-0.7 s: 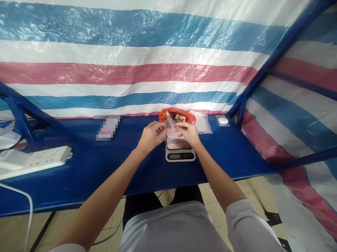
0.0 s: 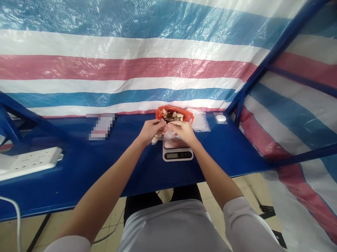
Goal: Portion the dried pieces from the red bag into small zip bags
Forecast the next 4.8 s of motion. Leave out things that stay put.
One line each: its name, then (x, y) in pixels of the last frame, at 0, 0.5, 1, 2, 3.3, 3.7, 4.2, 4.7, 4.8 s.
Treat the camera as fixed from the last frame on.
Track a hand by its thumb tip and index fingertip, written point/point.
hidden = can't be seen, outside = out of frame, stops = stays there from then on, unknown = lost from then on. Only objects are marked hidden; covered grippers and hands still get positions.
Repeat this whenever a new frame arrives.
small clear zip bag: (164, 133) (165, 134) (163, 134) (163, 133) (164, 120) (164, 108) (169, 106) (172, 102) (172, 102)
left hand: (170, 122)/(167, 126) (170, 126)/(168, 128) (167, 127)/(165, 129) (163, 126)/(163, 130) (158, 130)/(157, 127) (160, 115)/(157, 115) (161, 108)/(159, 108) (164, 100)/(164, 98) (165, 99)/(164, 97)
right hand: (168, 126)/(166, 126) (168, 127)/(167, 130) (169, 124)/(168, 127) (167, 126)/(167, 129) (171, 112)/(170, 112) (173, 106)/(171, 106) (181, 102)/(180, 106) (181, 101)/(180, 102) (181, 102)/(179, 103)

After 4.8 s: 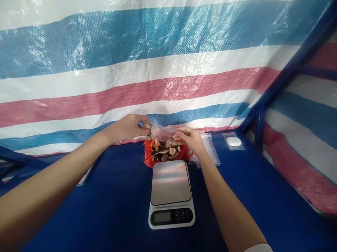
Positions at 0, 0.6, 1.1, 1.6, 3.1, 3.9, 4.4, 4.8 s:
left hand: (151, 133)/(153, 127) (149, 131)/(153, 125) (153, 129)/(154, 125) (156, 126)/(155, 126) (157, 121)/(156, 124) (159, 124)/(159, 126) (154, 124)/(154, 126) (150, 124)/(151, 126)
right hand: (175, 132)/(174, 131) (172, 134)/(170, 134) (174, 136)/(172, 138) (173, 136)/(172, 137) (175, 138)/(174, 138) (177, 138)/(175, 140) (175, 138)/(174, 139) (169, 138)/(168, 139)

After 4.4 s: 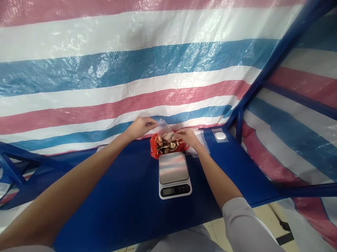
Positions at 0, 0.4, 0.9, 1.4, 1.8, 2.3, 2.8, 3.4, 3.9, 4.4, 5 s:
small clear zip bag: (164, 129) (162, 130) (162, 130) (162, 131) (162, 128) (160, 128) stops
left hand: (160, 125)/(158, 126) (157, 126)/(156, 127) (157, 125)/(156, 124) (159, 122)/(157, 124) (160, 119)/(159, 121) (154, 124)/(152, 125) (151, 125)/(150, 126) (152, 126)/(151, 126) (155, 123)/(153, 126) (153, 119)/(153, 124) (154, 123)/(153, 129)
right hand: (175, 135)/(174, 136) (170, 135)/(169, 136) (172, 135)/(172, 136) (172, 136)/(171, 137) (171, 136)/(170, 135) (171, 134)/(170, 134) (165, 139)/(165, 140) (170, 134)/(168, 135) (169, 134)/(169, 134) (170, 134)/(169, 135) (165, 137)/(165, 137)

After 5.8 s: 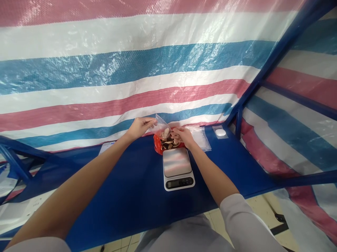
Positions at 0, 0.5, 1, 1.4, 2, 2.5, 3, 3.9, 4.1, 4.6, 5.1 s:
left hand: (158, 121)/(156, 126) (158, 124)/(158, 126) (160, 124)/(160, 126) (160, 125)/(160, 127) (161, 122)/(160, 123) (154, 127)/(153, 128) (154, 125)/(155, 125) (162, 124)/(161, 126) (161, 123)/(160, 126) (162, 120)/(161, 123) (161, 120)/(159, 123)

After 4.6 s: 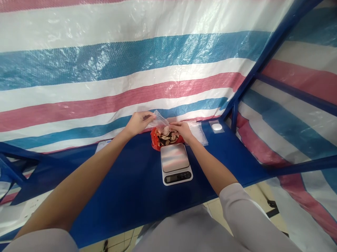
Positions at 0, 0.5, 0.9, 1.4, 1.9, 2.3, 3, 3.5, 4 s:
small clear zip bag: (161, 122) (160, 121) (157, 121) (155, 123) (165, 135) (167, 136) (170, 138) (181, 137) (196, 134)
left hand: (158, 116)/(156, 119) (157, 116)/(155, 119) (153, 117)/(151, 119) (146, 117)/(146, 120) (156, 134)/(156, 134) (159, 137)/(158, 137) (169, 141)/(166, 140) (178, 142)/(174, 141) (193, 145)/(193, 141)
right hand: (169, 126)/(169, 125) (169, 125)/(169, 125) (168, 125)/(167, 125) (170, 124)/(170, 121) (175, 127)/(175, 124) (177, 134)/(177, 131) (178, 136)/(177, 133) (187, 133)/(186, 132) (200, 124)/(201, 125)

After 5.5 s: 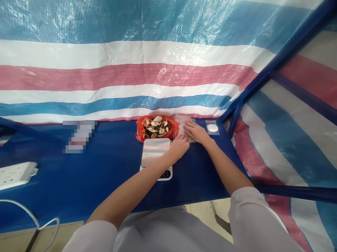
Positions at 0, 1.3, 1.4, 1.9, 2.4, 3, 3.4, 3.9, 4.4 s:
left hand: (187, 142)/(189, 141) (165, 150)/(166, 144) (153, 150)/(155, 143) (128, 148)/(130, 139) (130, 148)/(130, 138) (131, 148)/(130, 138) unknown
right hand: (186, 131)/(182, 126) (183, 146)/(181, 141) (181, 147)/(179, 141) (177, 148)/(177, 139) stops

